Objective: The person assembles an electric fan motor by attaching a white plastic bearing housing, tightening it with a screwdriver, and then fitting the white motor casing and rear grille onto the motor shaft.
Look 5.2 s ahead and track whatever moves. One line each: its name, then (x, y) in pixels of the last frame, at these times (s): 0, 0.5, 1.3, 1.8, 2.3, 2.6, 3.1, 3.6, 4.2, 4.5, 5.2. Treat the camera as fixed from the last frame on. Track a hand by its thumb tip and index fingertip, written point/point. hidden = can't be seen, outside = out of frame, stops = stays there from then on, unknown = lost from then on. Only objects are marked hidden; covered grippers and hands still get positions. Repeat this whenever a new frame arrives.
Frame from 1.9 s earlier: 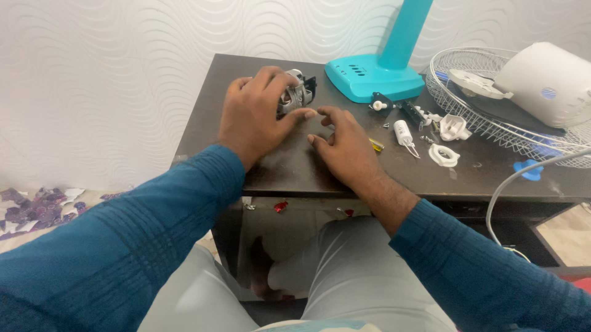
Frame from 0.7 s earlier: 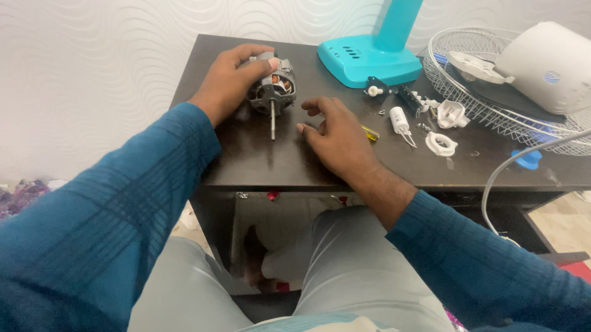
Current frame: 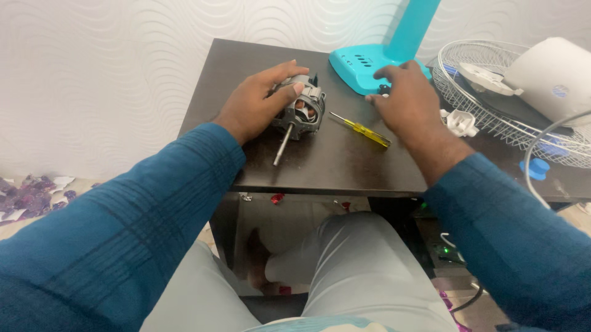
black gearbox cover with white knob shaft: (384, 89) (382, 91) (385, 76) (349, 92) (360, 99) (346, 101) (341, 99) (329, 100) stops
left hand: (300, 86)/(305, 70) (298, 83)/(303, 71) (299, 83)/(305, 67) (291, 87)/(306, 80) (296, 80)/(301, 81) (294, 79)/(302, 81) (294, 78)/(301, 81) (292, 81)/(301, 81) (293, 81)/(301, 82) (293, 79)/(300, 81) (292, 79)/(301, 76)
right hand: (369, 100)/(379, 79) (385, 103)/(388, 96) (400, 81)/(402, 79) (373, 90)/(371, 88) (392, 92)/(384, 92) (376, 98)/(370, 98) (370, 96)/(364, 98) (348, 101)/(348, 100) (348, 100)/(347, 97) (349, 98)/(348, 96) (348, 98)/(330, 96)

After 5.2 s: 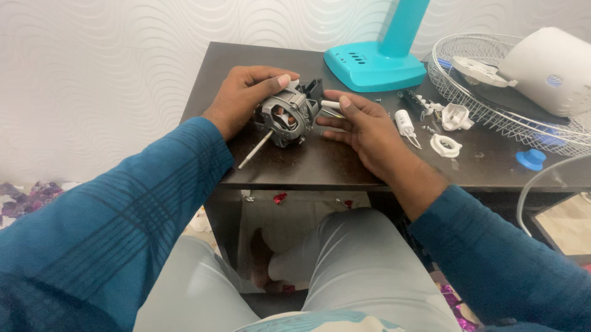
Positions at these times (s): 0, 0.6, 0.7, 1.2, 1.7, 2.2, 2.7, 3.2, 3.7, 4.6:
grey metal fan motor: (286, 113) (288, 115) (286, 115) (284, 121) (281, 118) (273, 110) (273, 113) (278, 114) stops
left hand: (286, 80)/(295, 78) (287, 81)/(298, 78) (287, 81)/(297, 78) (313, 94)/(296, 79) (307, 95)/(309, 82) (297, 91)/(304, 78) (297, 91)/(309, 83) (310, 94)/(311, 81) (309, 91)/(309, 84) (308, 87)/(302, 75)
right hand: (342, 98)/(325, 97) (318, 106)/(321, 98) (317, 106)/(316, 101) (313, 111)/(317, 103) (317, 104)/(316, 101) (305, 123)/(309, 101) (304, 118)/(305, 110) (304, 115)/(306, 108) (306, 114)/(307, 107) (394, 94)/(393, 89)

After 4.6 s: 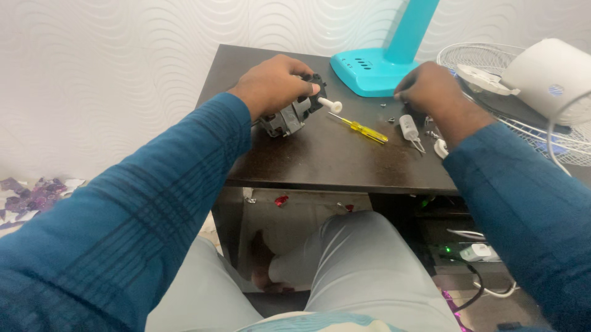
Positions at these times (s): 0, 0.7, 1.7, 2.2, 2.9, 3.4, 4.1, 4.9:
small metal screw: (382, 105) (380, 105) hidden hidden (320, 79) (317, 78) (317, 79) hidden
right hand: (399, 98)/(399, 93) (387, 107)/(385, 103) (389, 107)/(382, 105) (385, 107)/(384, 108) (324, 80)/(324, 78) (322, 78)/(323, 76) (321, 78)/(326, 79) (316, 82)/(326, 87)

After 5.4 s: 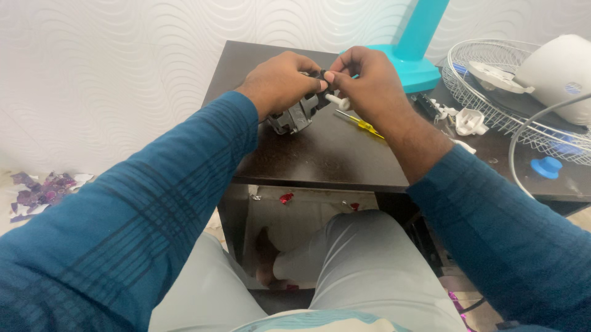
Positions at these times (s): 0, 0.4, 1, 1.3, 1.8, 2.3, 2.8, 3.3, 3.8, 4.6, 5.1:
black gearbox cover with white knob shaft: (328, 96) (330, 97) (321, 92) (315, 99) (315, 103) (316, 103) (315, 103) (315, 103) (315, 103) (320, 106) (319, 106)
yellow screwdriver: (365, 125) (365, 125) (369, 107) (366, 95) (360, 98) (360, 97) (359, 98) (359, 98) stops
small metal screw: hidden (329, 75) (319, 77) (315, 78) (318, 83) (319, 83) (319, 84) stops
left hand: (324, 85)/(317, 75) (323, 87)/(316, 76) (315, 79)/(306, 79) (302, 85)/(293, 85) (302, 91)/(296, 90) (301, 92)/(298, 94) (303, 93)/(299, 95) (304, 91)/(298, 92) (303, 92)/(299, 92) (308, 92)/(305, 87) (310, 92)/(304, 88)
right hand: (328, 74)/(334, 74) (354, 81)/(361, 85) (372, 116)/(376, 107) (366, 104)/(366, 92) (360, 105)/(358, 94) (360, 104)/(357, 96) (359, 103)/(357, 95) (360, 105)/(358, 95) (359, 104)/(362, 97) (359, 100)/(363, 107) (356, 105)/(365, 107)

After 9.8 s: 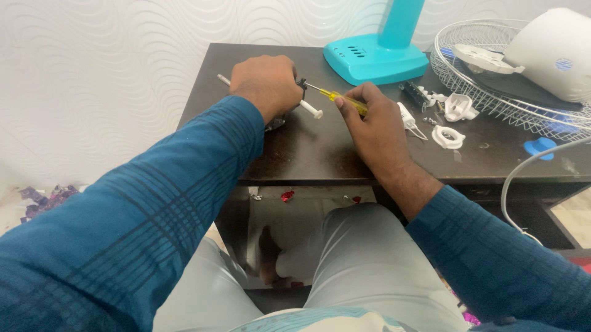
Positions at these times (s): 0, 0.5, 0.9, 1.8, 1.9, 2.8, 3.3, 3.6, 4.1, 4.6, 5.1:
grey metal fan motor: (275, 121) (275, 121) (275, 118) (288, 99) (289, 99) (271, 94) (269, 94) (274, 96) (274, 97) (271, 92) (270, 93)
black gearbox cover with white knob shaft: (303, 103) (303, 103) (303, 103) (306, 113) (306, 114) (265, 125) (266, 124) (269, 123) (272, 122) (272, 120) (265, 122)
yellow screwdriver: (338, 98) (337, 98) (362, 85) (346, 107) (345, 107) (341, 110) (325, 101) stops
left hand: (292, 91)/(289, 86) (290, 93)/(288, 89) (305, 87)/(292, 88) (320, 99)/(314, 66) (318, 97)/(312, 73) (263, 88)/(249, 71) (242, 62)/(249, 63) (261, 78)/(271, 65) (247, 65)/(271, 66) (261, 121)/(241, 88) (243, 106)/(240, 127)
right hand: (338, 99)/(350, 100) (338, 97)/(348, 106) (364, 92)/(370, 91) (339, 121)/(349, 105) (339, 119)/(347, 102) (337, 117)/(342, 101) (333, 115)/(335, 97) (311, 132)/(309, 104) (304, 136)/(302, 99) (319, 99)/(319, 84) (307, 114)/(305, 102)

